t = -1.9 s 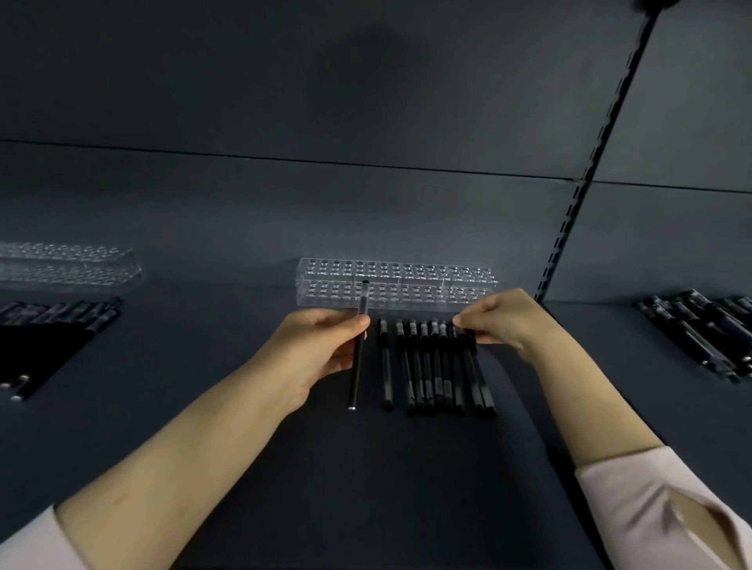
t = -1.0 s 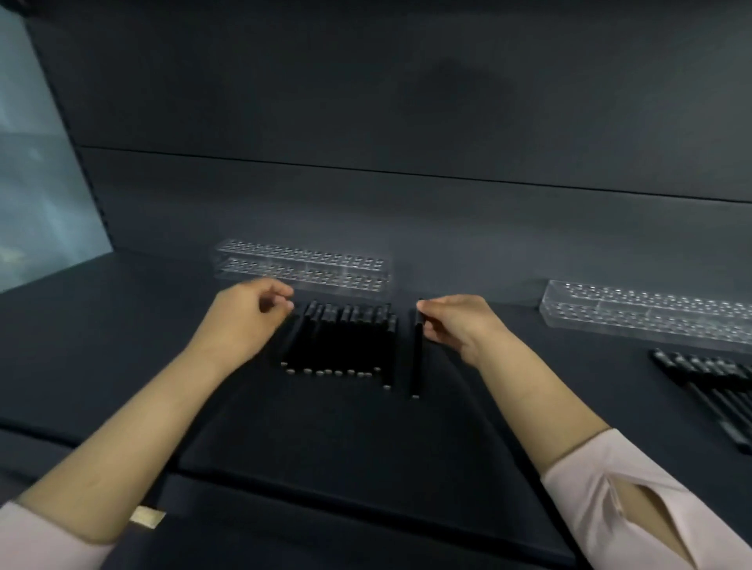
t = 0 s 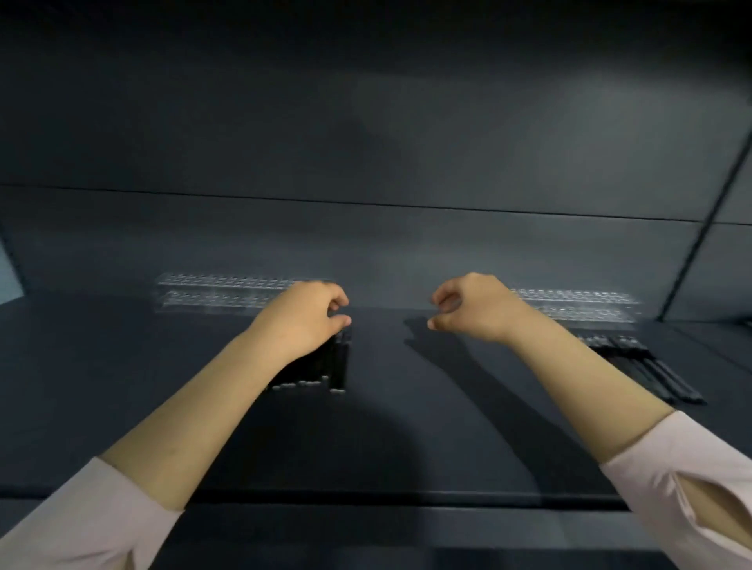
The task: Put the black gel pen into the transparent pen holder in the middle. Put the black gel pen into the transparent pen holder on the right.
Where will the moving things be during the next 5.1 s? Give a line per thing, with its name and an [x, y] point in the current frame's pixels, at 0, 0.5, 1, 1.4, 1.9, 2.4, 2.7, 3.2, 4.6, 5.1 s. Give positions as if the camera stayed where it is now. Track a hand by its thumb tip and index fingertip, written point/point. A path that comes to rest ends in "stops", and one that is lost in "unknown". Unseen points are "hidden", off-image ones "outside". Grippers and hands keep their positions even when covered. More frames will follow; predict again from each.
bunch of black gel pens: hidden hidden outside outside outside outside outside outside [653, 345] [628, 344]
clear-barrel black gel pen: hidden hidden hidden hidden hidden hidden hidden hidden outside [732, 376]
left hand: [359, 316]/[357, 301] outside outside outside outside outside outside outside [696, 324]/[690, 321] [669, 328]/[663, 324]
right hand: [438, 325]/[443, 302] outside outside outside outside outside outside outside [737, 357]/[727, 358] [681, 366]/[686, 364]

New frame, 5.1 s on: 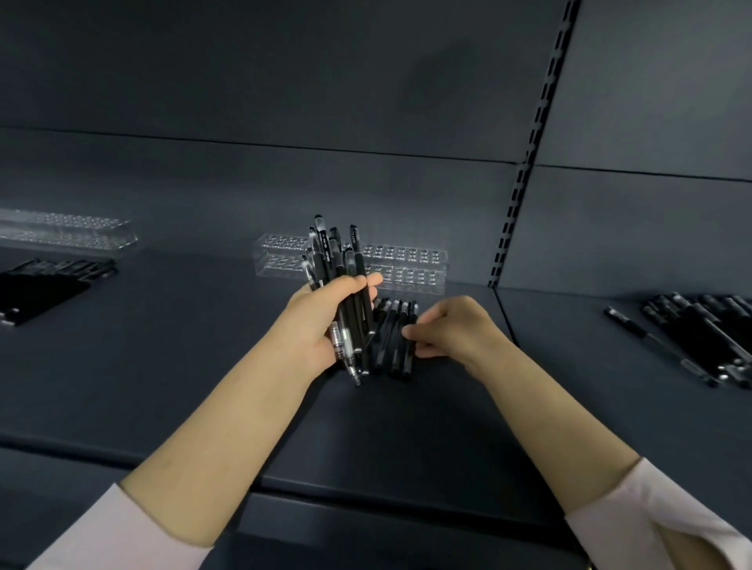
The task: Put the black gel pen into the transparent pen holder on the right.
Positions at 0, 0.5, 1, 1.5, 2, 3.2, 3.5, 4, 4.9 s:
bunch of black gel pens: [341, 300] [261, 295] [65, 260] [19, 249] [10, 264] [7, 274] [4, 272] [10, 274] outside
black gel pen: hidden [268, 278] [79, 231] [51, 281] [25, 288] stops
pair of black gel pens: hidden hidden hidden hidden hidden [116, 304] [105, 307] [56, 297] [56, 297]
left hand: [364, 282]/[373, 278] [285, 283]/[292, 285] [98, 246]/[114, 252] [48, 238]/[62, 246] [40, 254]/[53, 265] [37, 263]/[55, 271] [38, 263]/[47, 271] [40, 263]/[58, 272] [30, 254]/[54, 266]
right hand: [404, 329]/[418, 327] [313, 256]/[314, 263] [158, 225]/[145, 228] [110, 278]/[118, 274] [82, 233]/[76, 246] [129, 267]/[146, 271] [123, 273]/[135, 274] [88, 231]/[87, 245] [139, 234]/[138, 233]

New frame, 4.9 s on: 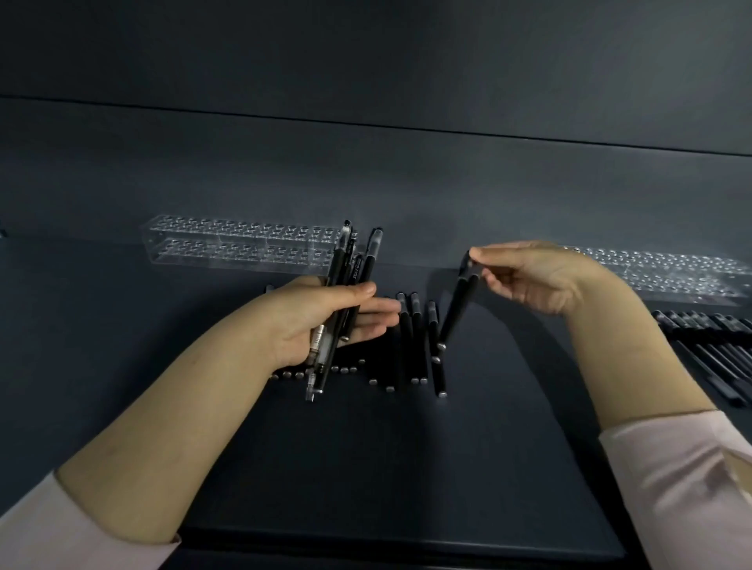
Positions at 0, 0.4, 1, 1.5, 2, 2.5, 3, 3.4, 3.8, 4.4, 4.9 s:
bunch of black gel pens: [338, 309] [345, 310] [349, 314] [353, 319] [349, 318] [362, 319] [370, 310] [429, 312] [614, 313] [679, 342] [652, 343]
pair of black gel pens: [457, 303] [453, 343] [458, 353] [458, 353] [458, 353] [458, 353] [458, 353] hidden hidden hidden hidden
pair of black gel pens: hidden hidden [385, 305] [379, 329] [495, 312] [479, 351] [470, 359] [470, 359] hidden hidden hidden
clear-barrel black gel pen: hidden hidden hidden hidden hidden hidden [385, 294] [450, 307] [687, 303] outside outside
left hand: [378, 291]/[387, 302] [382, 292]/[397, 295] [394, 297]/[406, 303] [399, 296]/[414, 308] [386, 290]/[404, 293] [389, 265]/[389, 297] [389, 277]/[404, 282] [468, 277]/[473, 280] [660, 277]/[652, 280] [694, 310]/[681, 317] [678, 313]/[651, 325]
right hand: [468, 257]/[469, 256] [452, 298]/[447, 294] [431, 246]/[424, 256] [384, 272]/[380, 263] [497, 265]/[492, 259] [456, 308]/[454, 297] [448, 280]/[447, 290] [491, 240]/[482, 234] [735, 242]/[741, 240] outside outside

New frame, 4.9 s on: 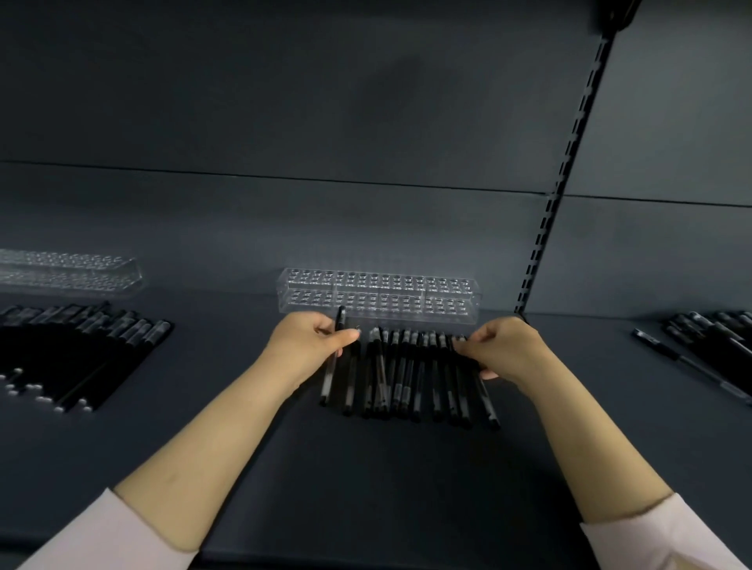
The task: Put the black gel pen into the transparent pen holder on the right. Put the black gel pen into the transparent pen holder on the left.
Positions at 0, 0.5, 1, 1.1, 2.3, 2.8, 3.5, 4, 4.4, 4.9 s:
bunch of black gel pens: hidden hidden hidden hidden [731, 355] [714, 354] [741, 348] [710, 350] [605, 346] [318, 330]
black gel pen: hidden hidden hidden hidden hidden hidden hidden hidden [684, 360] [385, 332]
left hand: [356, 328]/[343, 339] [351, 344]/[346, 331] [362, 349]/[358, 329] [381, 352]/[377, 333] outside/[675, 328] outside/[669, 333] [748, 359]/[735, 349] [736, 354]/[724, 360] [638, 349]/[632, 349] [337, 334]/[349, 323]
right hand: [457, 342]/[471, 347] [459, 350]/[464, 348] [470, 353]/[482, 340] [491, 356]/[502, 341] outside outside outside outside [636, 309]/[634, 312] [386, 279]/[384, 272]

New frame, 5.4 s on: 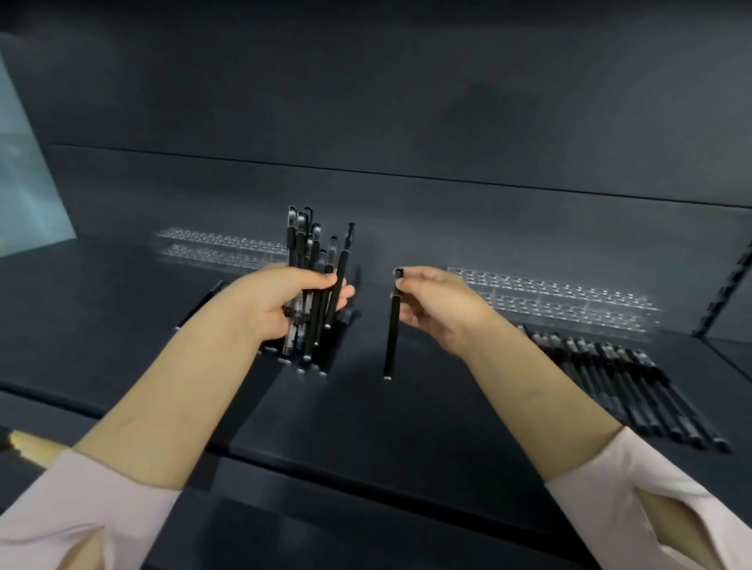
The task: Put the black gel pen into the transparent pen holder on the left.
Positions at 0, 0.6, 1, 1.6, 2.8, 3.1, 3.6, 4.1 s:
bunch of black gel pens: [311, 286] [270, 262] [268, 276] [271, 285] [279, 291] stops
black gel pen: [394, 324] [321, 326] [315, 330] [309, 329] [309, 329] [309, 329] [309, 329] hidden
pair of black gel pens: hidden hidden hidden [340, 285] [303, 310] [363, 296] [374, 345] [350, 347]
left hand: [339, 285]/[344, 287] [291, 263]/[293, 269] [287, 273]/[293, 279] [291, 284]/[298, 286] [300, 287]/[313, 289] [296, 280]/[308, 285] stops
right hand: [398, 282]/[393, 272] [332, 306]/[345, 307] [333, 301]/[347, 301] [342, 256]/[342, 254] [312, 263]/[312, 261] [381, 257]/[383, 256] [360, 301]/[364, 301] [353, 293]/[359, 301]

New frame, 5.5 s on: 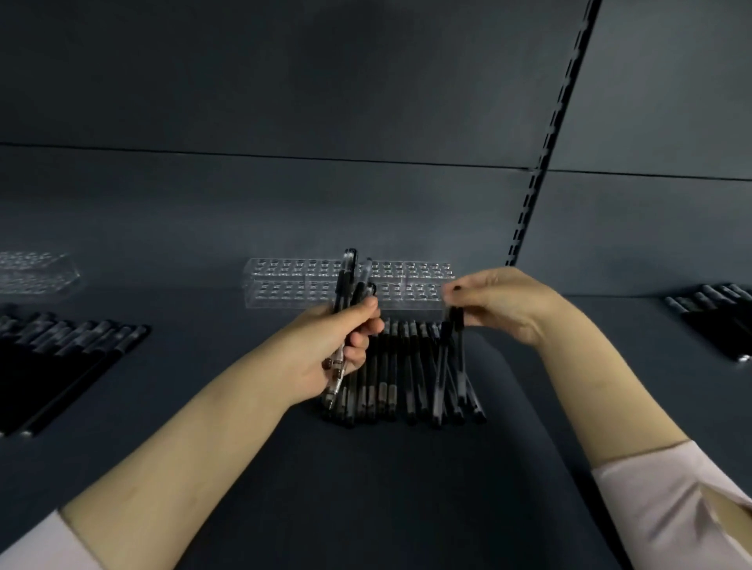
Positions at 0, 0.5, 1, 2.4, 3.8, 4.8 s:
bunch of black gel pens: [350, 320] [346, 321] [352, 322] outside [255, 322] hidden
pair of clear-barrel black gel pens: [450, 356] [443, 383] [443, 383] hidden hidden hidden
clear-barrel black gel pen: hidden hidden hidden hidden [377, 318] [471, 372]
left hand: [377, 305]/[382, 316] [365, 309]/[378, 307] [372, 313]/[383, 313] [22, 290]/[18, 292] [260, 313]/[282, 338] [340, 339]/[329, 318]
right hand: [442, 302]/[437, 294] [417, 316]/[417, 313] [401, 281]/[402, 282] [162, 312]/[176, 302] [382, 275]/[381, 277] [466, 342]/[476, 325]

